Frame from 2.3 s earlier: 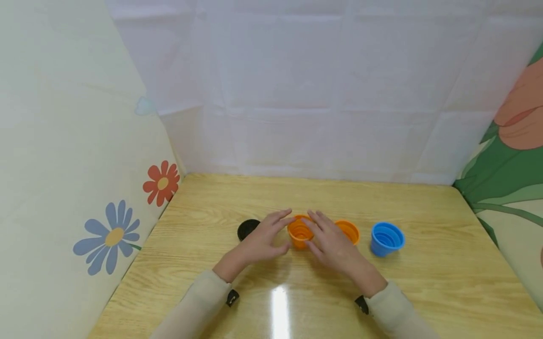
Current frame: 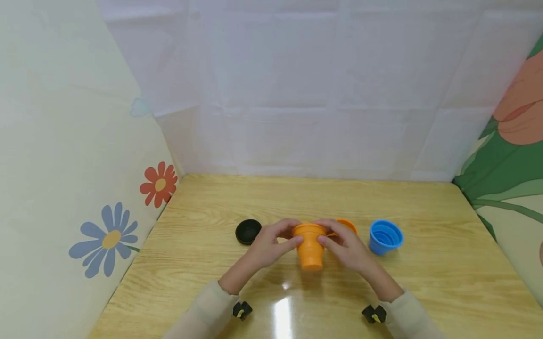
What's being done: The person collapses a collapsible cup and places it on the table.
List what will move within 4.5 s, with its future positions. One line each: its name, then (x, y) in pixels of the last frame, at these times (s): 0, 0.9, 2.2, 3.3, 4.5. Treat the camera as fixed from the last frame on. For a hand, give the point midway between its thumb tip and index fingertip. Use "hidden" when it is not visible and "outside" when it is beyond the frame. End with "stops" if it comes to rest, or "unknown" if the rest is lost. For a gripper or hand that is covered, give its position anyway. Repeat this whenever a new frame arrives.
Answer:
orange collapsible cup: (311, 247) (316, 246) (317, 234) (316, 231) (313, 234)
right hand: (298, 229) (306, 231) (309, 226) stops

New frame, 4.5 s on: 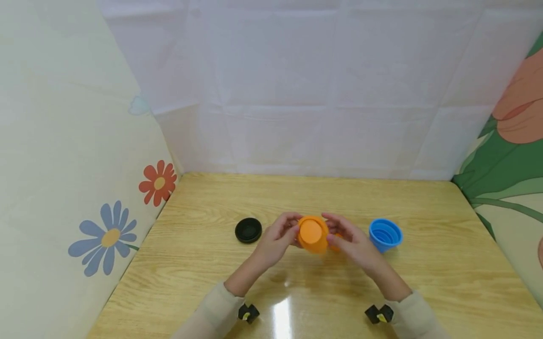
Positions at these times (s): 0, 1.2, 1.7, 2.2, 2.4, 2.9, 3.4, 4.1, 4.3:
orange collapsible cup: (312, 233) (314, 250) (313, 249) (314, 250) (314, 247) (312, 245) (311, 248) (311, 256) (311, 255)
left hand: (284, 221) (291, 236) (292, 233) (290, 237) (290, 234) (289, 231) (290, 235) (291, 244) (291, 244)
right hand: (306, 224) (302, 229) (301, 230) (301, 234) (301, 231) (302, 229) (299, 233) (296, 244) (297, 244)

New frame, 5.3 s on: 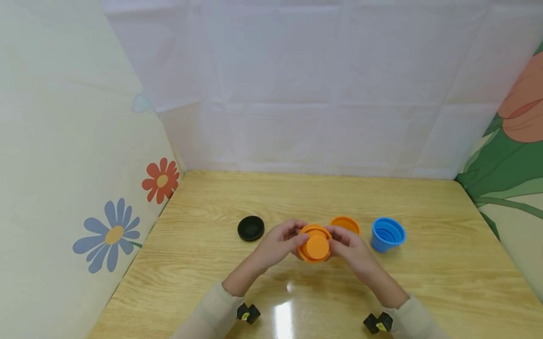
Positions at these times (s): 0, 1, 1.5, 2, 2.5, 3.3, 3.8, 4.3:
orange collapsible cup: (315, 244) (315, 248) (313, 238) (312, 235) (312, 232) (311, 233) (311, 248) (311, 235)
left hand: (293, 231) (293, 239) (290, 230) (290, 227) (290, 226) (287, 226) (288, 231) (284, 224)

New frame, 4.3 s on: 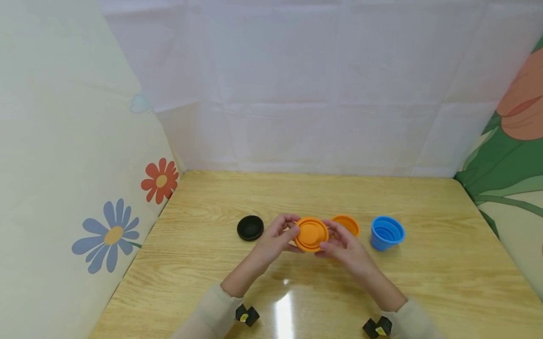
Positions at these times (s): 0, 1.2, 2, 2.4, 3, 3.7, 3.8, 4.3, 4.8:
orange collapsible cup: (311, 234) (312, 251) (312, 255) (312, 249) (312, 248) (306, 234) (307, 235) (308, 239) (308, 239)
left hand: (284, 223) (291, 237) (291, 242) (291, 234) (289, 237) (281, 233) (281, 235) (283, 248) (283, 251)

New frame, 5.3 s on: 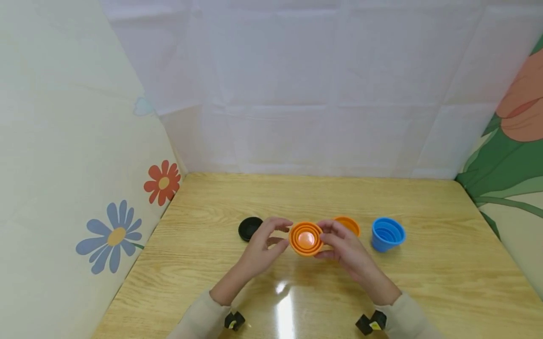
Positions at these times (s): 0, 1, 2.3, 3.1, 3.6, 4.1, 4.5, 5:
orange collapsible cup: (305, 238) (293, 235) (288, 235) stops
left hand: (275, 232) (267, 228) (262, 229) (266, 226) (280, 222) (299, 228) (312, 234) (319, 235)
right hand: (299, 229) (285, 228) (281, 228) (284, 234) (307, 231) (328, 231) (329, 234) (330, 235)

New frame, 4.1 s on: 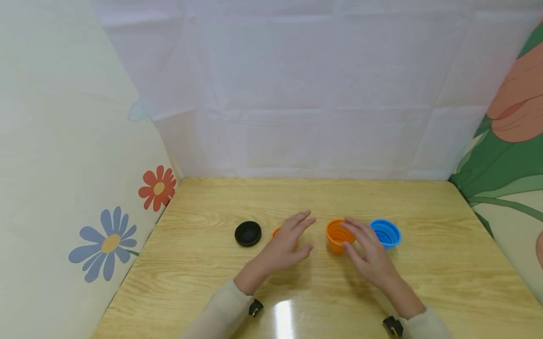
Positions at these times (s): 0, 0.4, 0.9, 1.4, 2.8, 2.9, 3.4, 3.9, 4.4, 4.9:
orange collapsible cup: (340, 235) (340, 235) (340, 235) (337, 237) (322, 251) (322, 251) (320, 254) (319, 254) (319, 246) (323, 241)
left hand: (296, 231) (309, 237) (315, 238) (313, 234) (299, 236) (299, 236) (298, 239) (294, 240) (295, 235) (296, 234)
right hand: (324, 233) (325, 236) (327, 238) (325, 237) (313, 237) (312, 236) (310, 240) (309, 242) (309, 238) (312, 232)

